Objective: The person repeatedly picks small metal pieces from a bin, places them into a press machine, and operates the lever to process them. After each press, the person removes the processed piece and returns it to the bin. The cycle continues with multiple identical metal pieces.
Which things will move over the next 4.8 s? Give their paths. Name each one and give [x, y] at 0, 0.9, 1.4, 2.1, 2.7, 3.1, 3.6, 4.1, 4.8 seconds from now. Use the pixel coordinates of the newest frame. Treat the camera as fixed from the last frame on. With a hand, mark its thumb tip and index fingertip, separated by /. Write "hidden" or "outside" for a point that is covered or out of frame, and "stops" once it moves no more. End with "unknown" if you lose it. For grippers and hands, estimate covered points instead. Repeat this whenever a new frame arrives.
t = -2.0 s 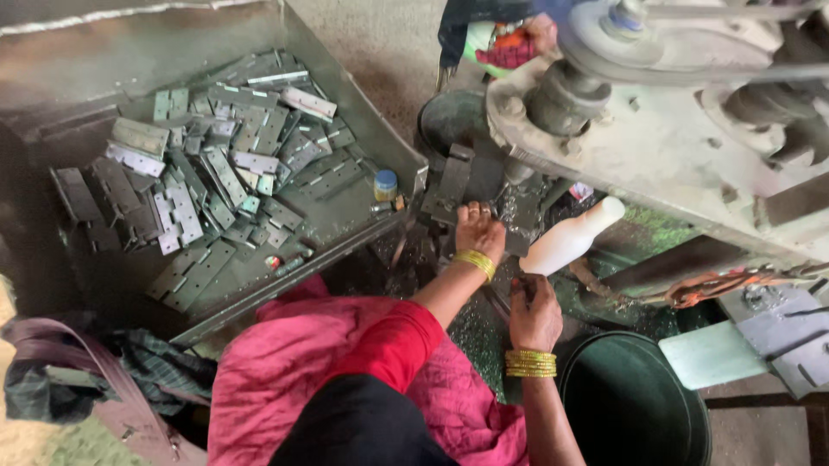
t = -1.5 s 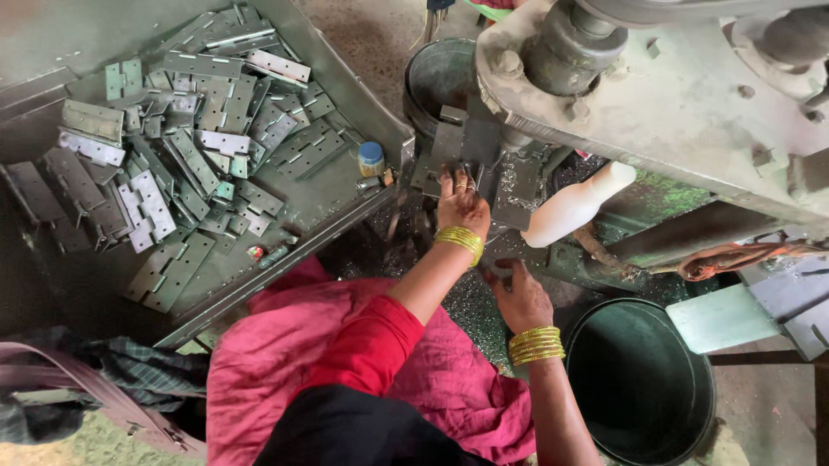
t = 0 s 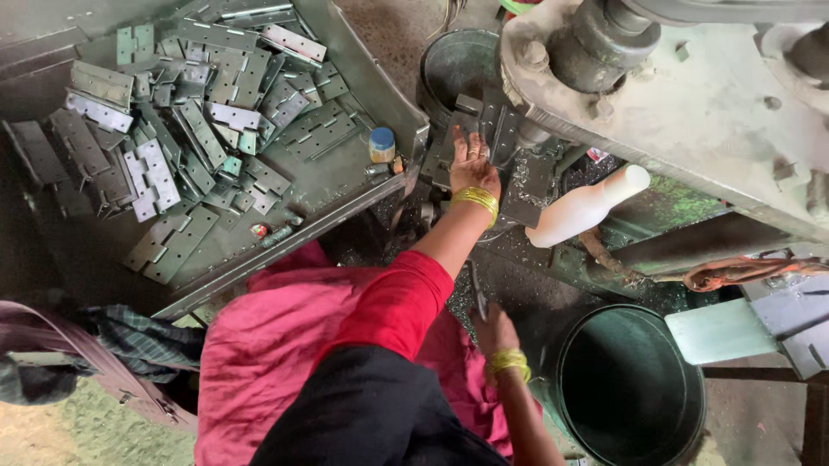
bent metal press lever: [477, 287] [502, 250] [502, 250] [503, 251] [479, 285] [475, 282] [482, 284] [474, 280] [509, 283]
steel butt hinge: [496, 133] [513, 124] [513, 124] [513, 124] [513, 124] hidden hidden hidden hidden
steel butt hinge: [319, 135] [325, 119] [297, 127] [492, 184] [508, 162] [506, 149] [513, 140] [514, 117] [507, 147]
left hand: [485, 168]/[481, 144] [345, 156]/[331, 135] [324, 151]/[311, 139] [451, 196]/[463, 186] [488, 194]/[490, 179] [486, 188]/[486, 195] [489, 177]/[492, 154] [497, 166]/[498, 142] [528, 182]/[527, 170]
right hand: [474, 311]/[487, 315] [533, 230]/[547, 229] [530, 240]/[539, 238] [524, 241]/[532, 240] [473, 304]/[484, 309] [476, 305]/[486, 306] [472, 302]/[485, 308] [471, 313]/[482, 314] [527, 251]/[540, 245]

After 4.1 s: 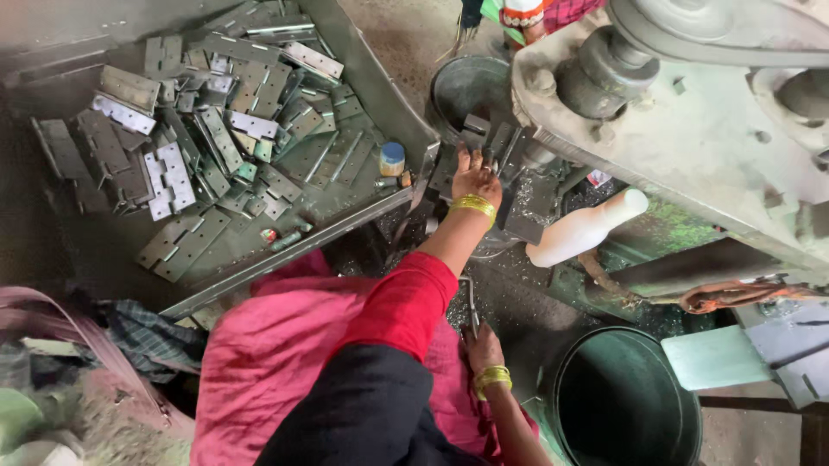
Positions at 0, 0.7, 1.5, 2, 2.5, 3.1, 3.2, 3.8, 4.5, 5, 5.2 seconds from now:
bent metal press lever: [470, 300] [502, 301] [472, 298] [478, 295] [474, 297] [468, 303] [468, 302] [482, 302] [485, 282] stops
steel butt hinge: [503, 145] [494, 174] [479, 195] [481, 178] [481, 171] [485, 166] [484, 164] [484, 156] stops
left hand: [490, 191]/[491, 168] [518, 205]/[518, 194] [477, 195]/[484, 178] [471, 211]/[472, 194] [470, 214]/[464, 201] [481, 201]/[479, 174] [478, 205]/[478, 184] [467, 205]/[468, 184] [343, 188]/[321, 168] [323, 200]/[317, 191] [314, 187]/[311, 169]
right hand: [468, 333]/[478, 334] [519, 269]/[531, 265] [469, 323]/[481, 326] [473, 321]/[487, 325] [469, 321]/[483, 323] [463, 321]/[475, 323] [465, 321]/[475, 324] [483, 326]/[496, 319] [510, 268]/[521, 269] [506, 274]/[515, 274] [505, 273]/[515, 273]

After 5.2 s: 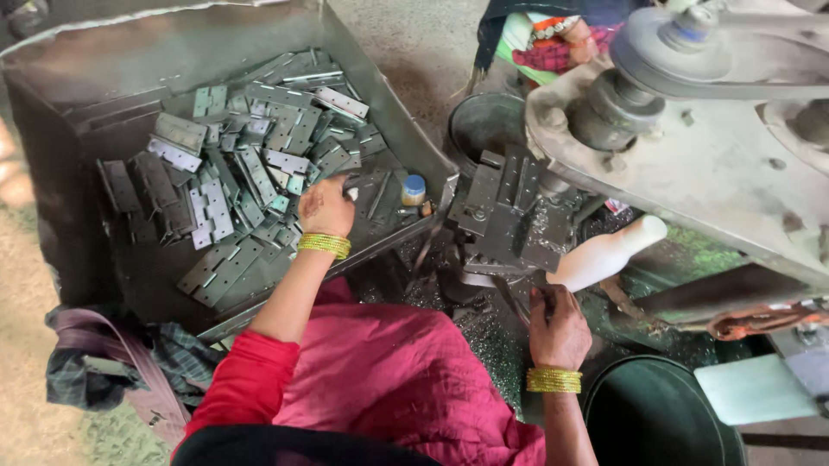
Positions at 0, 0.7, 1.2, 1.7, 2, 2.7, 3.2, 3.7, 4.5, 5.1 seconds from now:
bent metal press lever: [514, 304] [500, 307] [496, 312] [493, 315] [498, 314] [510, 305] [513, 305] [519, 314] [500, 312] [490, 313]
steel butt hinge: [358, 181] [514, 215] [517, 189] [524, 183] [524, 176] [520, 219] [511, 232] [518, 215] [514, 201] [522, 177]
left hand: [350, 197]/[349, 180] [499, 237]/[499, 237] [506, 225]/[503, 221] [510, 215]/[513, 192] [508, 207]/[508, 188] [487, 268]/[489, 246] [500, 232]/[497, 229] [513, 233]/[509, 231] [498, 224]/[500, 202] [499, 212]/[500, 212]
right hand: [535, 290]/[546, 291] [497, 329]/[510, 331] [493, 336]/[506, 336] [489, 339]/[501, 339] [493, 344]/[503, 347] [536, 298]/[546, 291] [536, 298]/[543, 298] [539, 302]/[544, 299] [494, 338]/[508, 341] [488, 331]/[499, 336]

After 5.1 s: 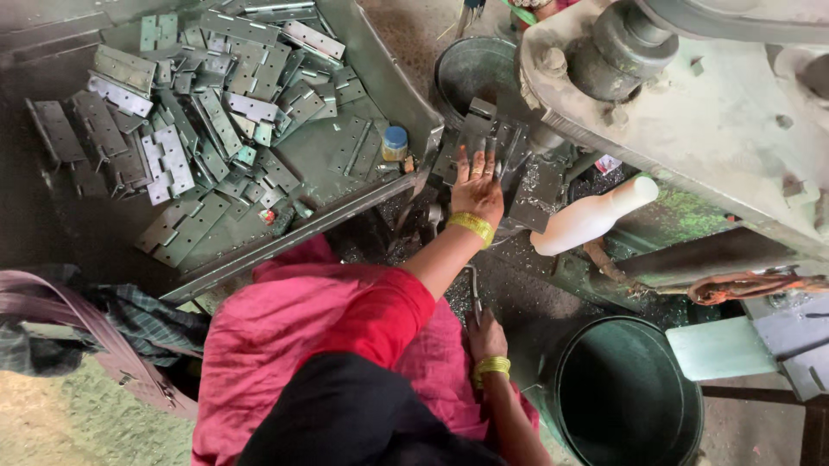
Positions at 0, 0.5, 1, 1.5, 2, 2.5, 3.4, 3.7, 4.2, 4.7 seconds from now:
bent metal press lever: [474, 291] [471, 304] [505, 288] [505, 288] [505, 288] [494, 277] [482, 292] [479, 294] stops
steel butt hinge: [358, 146] [358, 146] [352, 158] [355, 162] [467, 193] [501, 187] [503, 170] [501, 174] [508, 165] [509, 142]
left hand: [483, 188]/[483, 189] [489, 180]/[485, 160] [360, 175]/[342, 158] [341, 171]/[342, 167] [454, 186]/[454, 177] [486, 217]/[487, 206] [484, 212]/[482, 191] [478, 213]/[479, 201] [493, 196]/[491, 172] [492, 174]/[489, 155]
right hand: [473, 309]/[484, 314] [463, 324]/[475, 321] [535, 288]/[546, 283] [546, 275]/[556, 272] [540, 274]/[548, 271] [502, 289]/[518, 282] [473, 315]/[484, 322] stops

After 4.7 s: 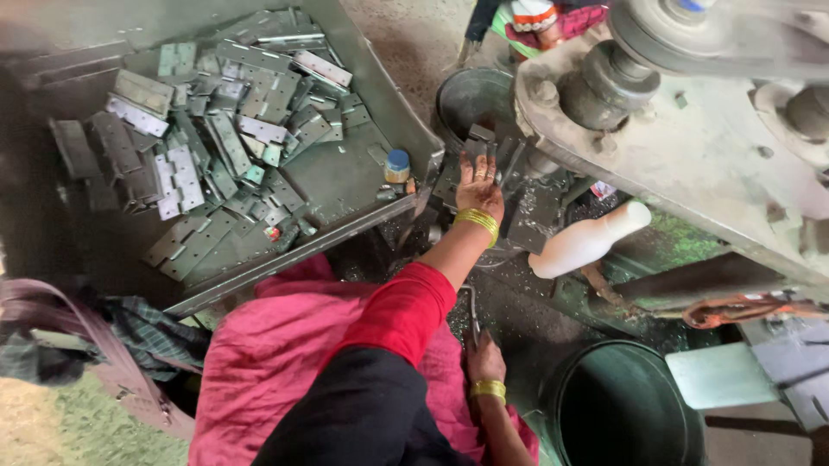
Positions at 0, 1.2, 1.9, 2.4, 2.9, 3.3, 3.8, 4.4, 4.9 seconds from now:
bent metal press lever: [471, 311] [491, 295] [488, 303] [473, 309] [471, 311] [476, 320] [503, 285] stops
steel butt hinge: [508, 162] [493, 224] [502, 197] [497, 188] [507, 181] [508, 171] hidden hidden hidden
steel butt hinge: [227, 144] [227, 144] [227, 144] [227, 144] [227, 144] [227, 144] [227, 144] [231, 152] [242, 156]
left hand: [491, 192]/[489, 174] [480, 241]/[479, 226] [488, 221]/[489, 204] [481, 222]/[473, 206] [486, 216]/[496, 192] [471, 188]/[477, 159] [305, 155]/[272, 137] [285, 199]/[265, 178] [273, 188]/[248, 175]
right hand: [469, 332]/[481, 336] [486, 310]/[504, 308] [483, 328]/[494, 335] [469, 329]/[481, 340] [471, 332]/[482, 335] [473, 338]/[484, 347] [535, 280]/[548, 279] [525, 268]/[534, 270] [527, 273]/[535, 276]

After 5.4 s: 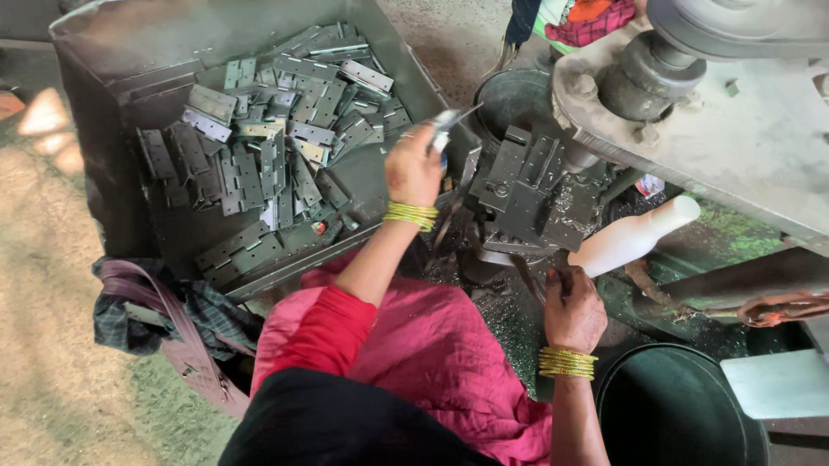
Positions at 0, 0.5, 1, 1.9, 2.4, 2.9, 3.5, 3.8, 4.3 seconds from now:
bent metal press lever: [531, 281] [529, 284] [504, 307] [502, 311] [511, 306] [508, 306] [528, 284] [528, 284] [530, 274]
steel butt hinge: [447, 126] [530, 200] [535, 191] [527, 181] [531, 182] [531, 164] [529, 190] [537, 200] [526, 210]
left hand: [429, 153]/[432, 136] [513, 242]/[531, 228] [513, 224]/[519, 209] [516, 217]/[509, 207] [513, 220]/[508, 220] [514, 196]/[512, 182] [512, 239]/[509, 208] [532, 218]/[537, 195] [505, 236]/[505, 232]
right hand: [553, 272]/[560, 275] [545, 276]/[553, 278] [498, 334]/[510, 343] [500, 329]/[512, 336] [502, 329]/[511, 337] [504, 333]/[518, 343] [553, 283]/[577, 273] [568, 259]/[585, 250] [542, 274]/[559, 264]

